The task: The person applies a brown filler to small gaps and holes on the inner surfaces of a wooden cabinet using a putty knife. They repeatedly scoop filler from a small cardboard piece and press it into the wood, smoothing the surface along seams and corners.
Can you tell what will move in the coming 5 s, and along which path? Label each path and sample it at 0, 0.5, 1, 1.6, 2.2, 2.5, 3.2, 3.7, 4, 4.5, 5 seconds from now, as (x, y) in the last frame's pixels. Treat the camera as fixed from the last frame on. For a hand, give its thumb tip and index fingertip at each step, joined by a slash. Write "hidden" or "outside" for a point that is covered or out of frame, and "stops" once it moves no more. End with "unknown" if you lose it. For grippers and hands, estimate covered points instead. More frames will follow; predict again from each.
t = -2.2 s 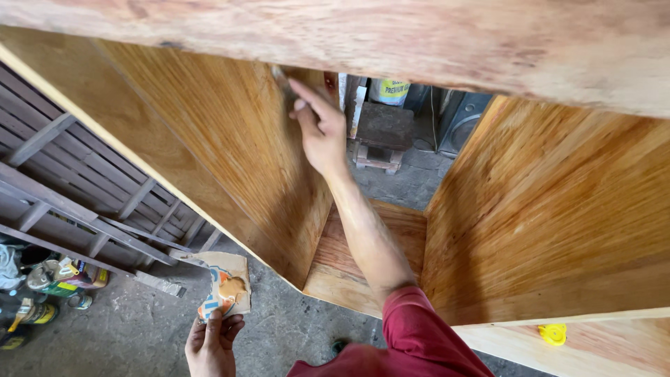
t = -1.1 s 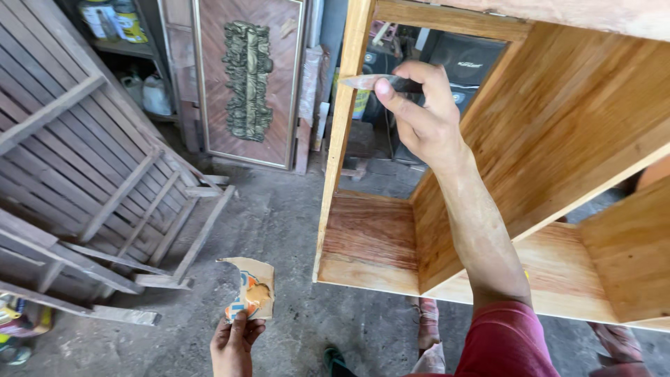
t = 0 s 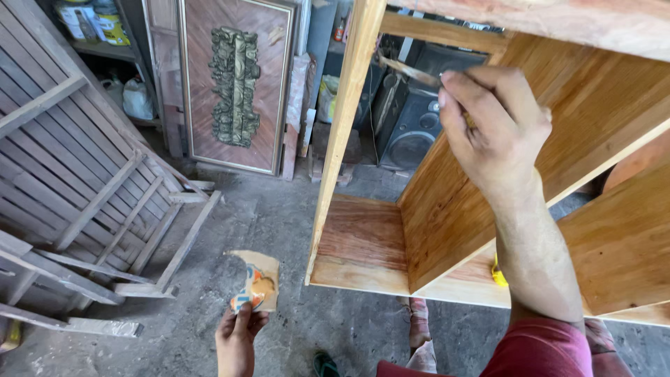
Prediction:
small putty knife with dark handle: (427, 79) (413, 81) (406, 87) (369, 109) (334, 86) (341, 87) (342, 104) (343, 104) (333, 95) (346, 106) (332, 105)
cardboard piece with brown filler: (255, 282) (264, 281) (263, 281) (237, 284) (233, 291) (234, 290) (236, 294) stops
left hand: (243, 310)/(249, 304) (253, 304)/(260, 299) (252, 304)/(258, 299) (228, 308)/(232, 300) (222, 315)/(225, 307) (225, 311)/(228, 304) (229, 313)/(230, 306) (230, 315)/(231, 308) stops
right hand: (445, 91)/(451, 88) (423, 89)/(431, 85) (411, 92)/(419, 88) (368, 120)/(373, 106) (336, 97)/(336, 81) (340, 104)/(343, 83) (335, 101)/(337, 80) (334, 97)/(338, 78) (329, 105)/(334, 85) (337, 99)/(341, 78) (325, 108)/(330, 88)

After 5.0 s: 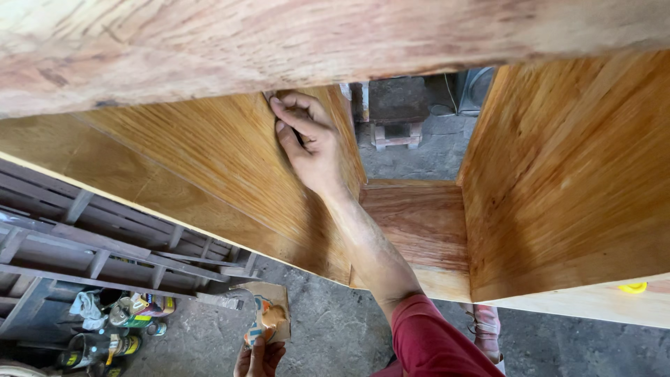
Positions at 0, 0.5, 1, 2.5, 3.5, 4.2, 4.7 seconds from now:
small putty knife with dark handle: (287, 124) (283, 114) (287, 103) (279, 97) (291, 101) (269, 101) (300, 86)
right hand: (281, 127)/(274, 104) (285, 126)/(276, 99) (294, 124)/(283, 97) (288, 114)/(276, 86) (293, 113)/(287, 81) (278, 122)/(266, 91) (296, 89)/(285, 58)

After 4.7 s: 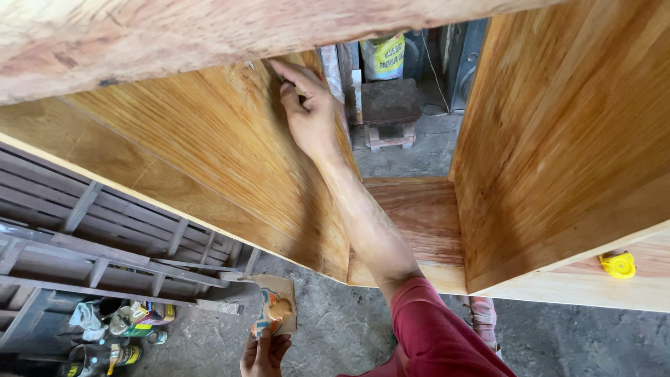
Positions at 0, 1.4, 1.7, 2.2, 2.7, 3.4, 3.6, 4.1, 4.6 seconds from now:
small putty knife with dark handle: (289, 86) (272, 99) (283, 79) (270, 103) (273, 97) (262, 101) (258, 102) (262, 89) (266, 91)
right hand: (286, 89)/(274, 60) (285, 115)/(270, 90) (286, 85)/(280, 62) (278, 119)/(267, 94) (285, 125)/(272, 94) (273, 125)/(263, 95) (269, 125)/(258, 95) (277, 110)/(266, 84) (278, 104)/(269, 81)

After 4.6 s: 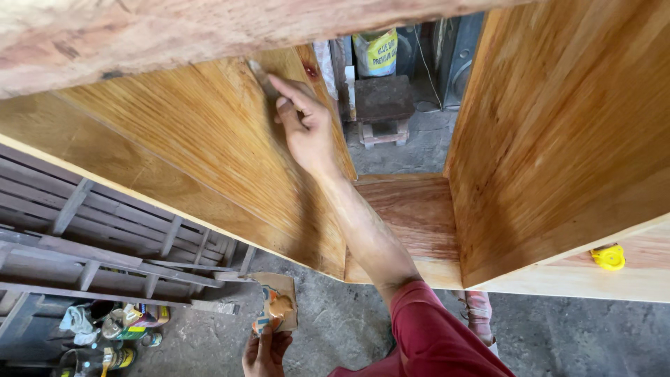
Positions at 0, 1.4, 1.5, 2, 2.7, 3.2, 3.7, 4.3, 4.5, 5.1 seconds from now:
small putty knife with dark handle: (269, 89) (281, 84) (285, 87) (291, 94) (269, 96) (280, 89) (281, 89) (281, 81) (261, 101) (389, 291)
cardboard piece with brown filler: (274, 303) (275, 304) (275, 305) (274, 307) (272, 306) (271, 309) (271, 309) (269, 302) (270, 301) (249, 312)
left hand: (265, 329)/(270, 321) (267, 330)/(271, 321) (267, 330)/(270, 320) (265, 332)/(271, 323) (263, 332)/(268, 325) (262, 334)/(266, 324) (263, 333)/(266, 324) (262, 329)/(265, 320) (262, 326)/(267, 317) (239, 335)/(244, 325)
right hand: (280, 102)/(272, 79) (282, 92)/(273, 64) (281, 97)/(270, 68) (287, 94)/(283, 68) (275, 107)/(263, 79) (283, 90)/(275, 76) (285, 93)/(277, 77) (286, 81)/(277, 62) (274, 109)/(260, 92) (388, 293)/(387, 286)

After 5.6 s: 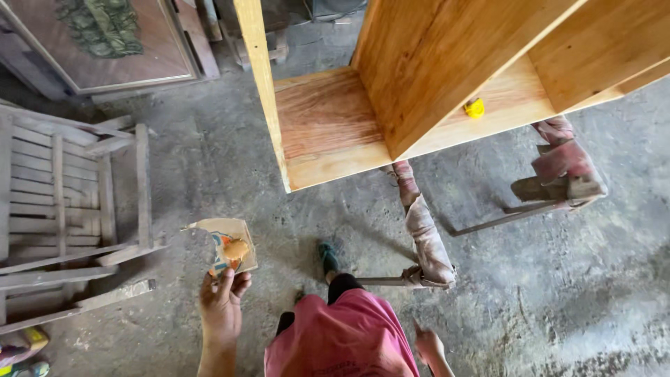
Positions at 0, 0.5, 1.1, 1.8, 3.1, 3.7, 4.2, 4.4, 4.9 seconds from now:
small putty knife with dark handle: (421, 337) (411, 314) (450, 288) (454, 254) (452, 239) (470, 233) (467, 233) (472, 233) (475, 232)
cardboard piece with brown filler: (229, 246) (221, 264) (294, 239) (326, 250) (368, 230) (365, 235) (369, 233) stops
left hand: (228, 270)/(227, 262) (213, 285)/(214, 278) (286, 259)/(285, 253) (327, 269)/(319, 264) (362, 247)/(359, 244) (357, 249)/(355, 246) (360, 246)/(357, 243) stops
right hand: (407, 323)/(409, 320) (406, 312)/(407, 304) (448, 296)/(447, 286) (452, 258)/(449, 251) (453, 241)/(451, 233) (467, 234)/(465, 230) (465, 233)/(462, 229) (469, 233)/(466, 227) (472, 232)/(469, 227)

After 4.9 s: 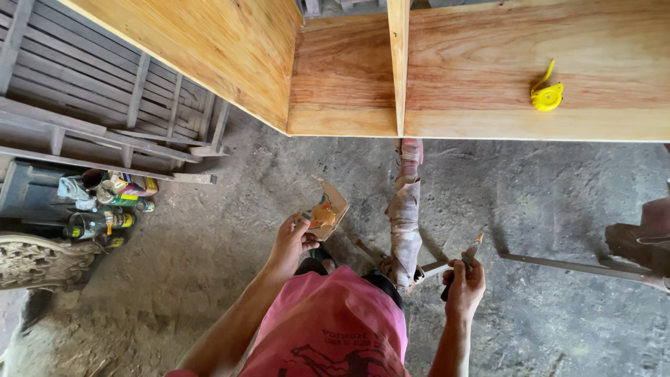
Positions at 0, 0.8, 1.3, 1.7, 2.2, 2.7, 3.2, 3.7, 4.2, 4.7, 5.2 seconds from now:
small putty knife with dark handle: (465, 263) (462, 261) (432, 299) (449, 323) (560, 329) outside (611, 212) (535, 126) (455, 55) (401, 19) (417, 8)
cardboard piece with brown filler: (325, 210) (328, 208) (333, 211) (335, 214) (402, 206) (448, 229) (436, 190) (424, 155) (384, 130) (371, 90) (372, 60)
left hand: (306, 221)/(309, 216) (317, 228)/(319, 223) (322, 226)/(324, 221) (320, 226)/(322, 220) (389, 228)/(390, 223) (442, 255)/(442, 247) (433, 212)/(433, 209) (424, 171)/(426, 172) (388, 143)/(385, 141) (376, 97)/(371, 98) (372, 66)/(367, 68)
right hand: (459, 262)/(462, 254) (453, 263)/(454, 257) (425, 300)/(430, 294) (441, 323)/(447, 318) (553, 331)/(552, 324) (668, 281)/(660, 276) (608, 215)/(602, 212) (534, 130)/(529, 130) (457, 62)/(450, 60) (400, 21)/(394, 18) (415, 15)/(411, 5)

